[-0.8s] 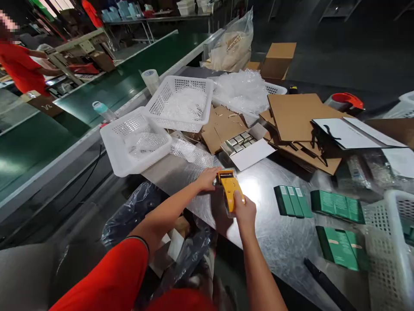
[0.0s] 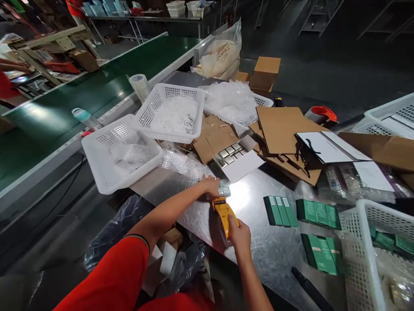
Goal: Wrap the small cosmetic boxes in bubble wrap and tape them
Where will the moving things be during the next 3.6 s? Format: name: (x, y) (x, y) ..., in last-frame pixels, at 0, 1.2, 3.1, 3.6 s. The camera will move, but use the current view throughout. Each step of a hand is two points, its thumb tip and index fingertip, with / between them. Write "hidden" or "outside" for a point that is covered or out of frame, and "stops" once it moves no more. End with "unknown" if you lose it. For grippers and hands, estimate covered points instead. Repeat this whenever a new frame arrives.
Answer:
yellow tape dispenser: (224, 217) outside (279, 264) (309, 275)
bubble-wrapped bundle of boxes: (220, 187) (255, 286) (248, 288) (281, 279)
left hand: (219, 201)/(220, 183) (278, 300)/(264, 276) (237, 260)/(253, 272) (283, 283)/(273, 260)
right hand: (231, 214)/(227, 225) outside (275, 283)/(270, 283) (304, 296)/(280, 247)

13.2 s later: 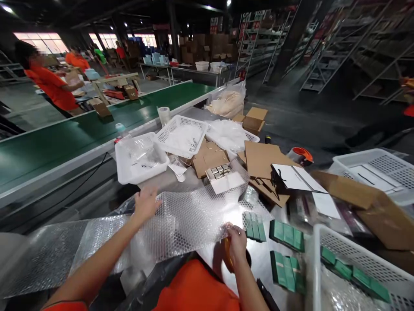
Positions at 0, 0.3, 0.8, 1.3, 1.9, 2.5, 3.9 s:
yellow tape dispenser: (230, 251) (230, 250) (229, 243) (251, 262) (298, 190) (269, 163) (266, 163)
long bubble wrap sheet: (181, 223) (179, 228) (182, 224) (184, 219) (190, 223) (186, 220) (229, 223)
left hand: (162, 201)/(160, 193) (211, 236)/(211, 219) (197, 242)/(198, 218) (190, 237)/(193, 215) (201, 248)/(205, 223) (209, 240)/(206, 221) (193, 227)/(189, 217)
right hand: (227, 225)/(231, 226) (229, 230)/(232, 231) (234, 248)/(235, 247) (252, 270)/(250, 274) (290, 205)/(294, 209) (262, 172)/(264, 170) unknown

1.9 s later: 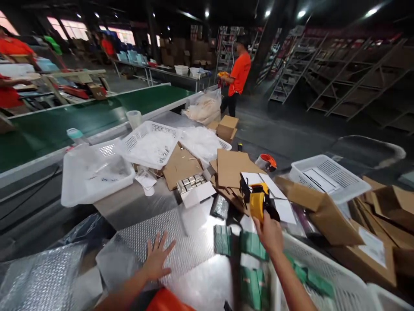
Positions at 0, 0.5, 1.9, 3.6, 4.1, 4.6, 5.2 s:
yellow tape dispenser: (259, 202) (237, 173) stops
black utility knife: (228, 307) (228, 307) (228, 307) (228, 307) (228, 307) (228, 307) outside
long bubble wrap sheet: (155, 245) (153, 241) (198, 240) (195, 244) (200, 241) (188, 238) (182, 243)
left hand: (166, 274)/(173, 242) (177, 262)/(176, 239) (157, 251)/(154, 238) (150, 236)/(153, 236) (154, 244)/(151, 225) (134, 258)/(132, 232) (155, 262)/(149, 232)
right hand: (254, 217)/(257, 221) (231, 182)/(233, 179) unknown

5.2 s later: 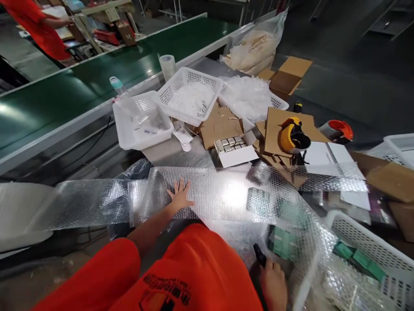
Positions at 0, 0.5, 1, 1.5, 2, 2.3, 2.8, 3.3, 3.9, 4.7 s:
black utility knife: (261, 259) (243, 234) (214, 198) (188, 185) (189, 184) (193, 183) (215, 187) (224, 189) (218, 187) (243, 190)
long bubble wrap sheet: (217, 195) (213, 194) (197, 185) (197, 180) (202, 182) (203, 185) (200, 190) (196, 189) (200, 195) (195, 193)
left hand: (194, 203)/(188, 181) (194, 198)/(187, 177) (178, 192)/(176, 172) (182, 190)/(180, 170) (182, 189)/(180, 170) (186, 191)/(183, 171) (185, 191)/(182, 171) (177, 188)/(176, 167) (201, 195)/(197, 173) (180, 189)/(179, 168)
right hand: (264, 263)/(262, 264) (242, 221)/(238, 227) (214, 200)/(215, 197) (183, 184)/(190, 186) (183, 186)/(189, 186) (185, 185)/(191, 185) (209, 188)/(214, 188) (218, 189)/(222, 189) (212, 188)/(217, 188) (237, 191)/(244, 193)

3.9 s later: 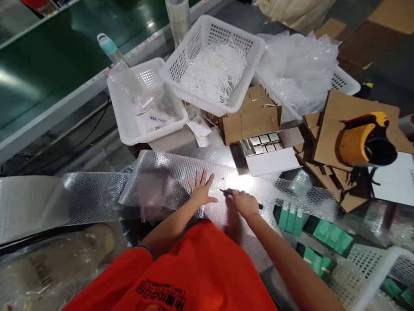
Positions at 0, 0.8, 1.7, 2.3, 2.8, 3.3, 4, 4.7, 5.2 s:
black utility knife: (240, 197) (273, 205) (243, 199) (269, 207) (272, 230) (308, 242) (281, 280) (296, 289) (296, 289)
long bubble wrap sheet: (217, 200) (210, 198) (211, 202) (212, 201) (219, 208) (228, 218) (228, 201) (226, 211) (220, 209)
bubble wrap strip: hidden hidden hidden hidden (195, 160) (188, 159) stops
small green cosmetic box: hidden hidden (303, 259) (303, 259) (303, 259) (303, 259) (303, 259) (299, 254) (301, 240)
left hand: (218, 201)/(214, 174) (193, 192)/(192, 166) (209, 196)/(209, 169) (213, 200)/(207, 168) (195, 169)/(187, 156) (178, 152)/(168, 145) (218, 217)/(226, 205) (225, 226)/(235, 216) (264, 223)/(266, 211)
right hand: (232, 195)/(237, 194) (263, 202)/(270, 204) (233, 194)/(239, 194) (257, 199)/(264, 201) (263, 225)/(266, 225) (285, 235)/(288, 231) (280, 277)/(277, 267) (301, 266)/(303, 254) (305, 246)/(300, 236)

